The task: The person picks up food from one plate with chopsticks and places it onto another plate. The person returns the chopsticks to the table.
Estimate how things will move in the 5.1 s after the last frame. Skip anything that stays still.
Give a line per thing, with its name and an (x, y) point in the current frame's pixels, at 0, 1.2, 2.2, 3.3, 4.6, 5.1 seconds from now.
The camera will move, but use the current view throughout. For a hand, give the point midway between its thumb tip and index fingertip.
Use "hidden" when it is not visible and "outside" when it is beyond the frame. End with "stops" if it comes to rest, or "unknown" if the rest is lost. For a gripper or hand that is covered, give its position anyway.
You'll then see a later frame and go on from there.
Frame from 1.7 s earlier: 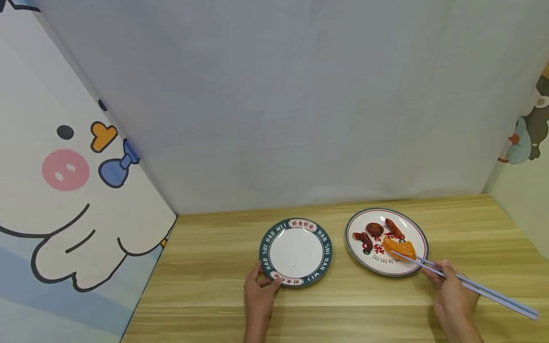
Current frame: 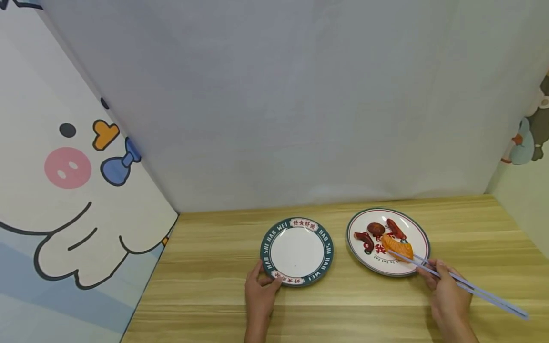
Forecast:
pair of light blue chopsticks: (457, 282) (463, 280) (452, 274) (405, 277) (372, 292) (367, 296)
right hand: (422, 253) (427, 250) (406, 243) (367, 254) (344, 272) (342, 276)

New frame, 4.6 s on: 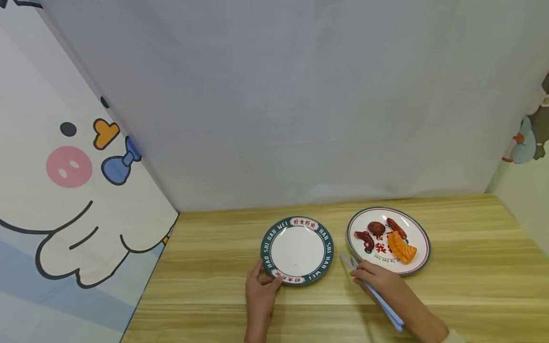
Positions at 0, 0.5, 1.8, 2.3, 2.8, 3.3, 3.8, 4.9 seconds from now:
pair of light blue chopsticks: (372, 291) (367, 295) (358, 297) (356, 297) (354, 299) (352, 299) stops
right hand: (344, 271) (342, 275) (339, 280) (336, 281) (338, 286) (339, 289) (339, 293) (336, 295)

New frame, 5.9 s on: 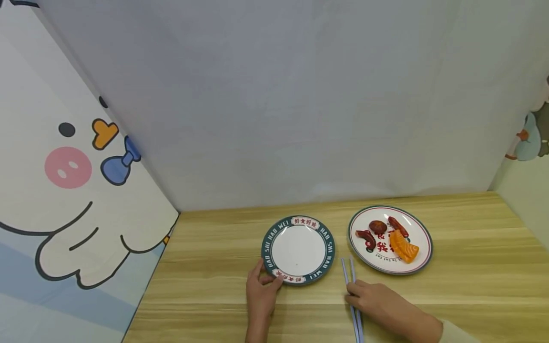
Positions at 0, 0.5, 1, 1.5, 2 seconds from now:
right hand: (342, 295) (346, 297) (345, 308) (346, 304) (353, 281)

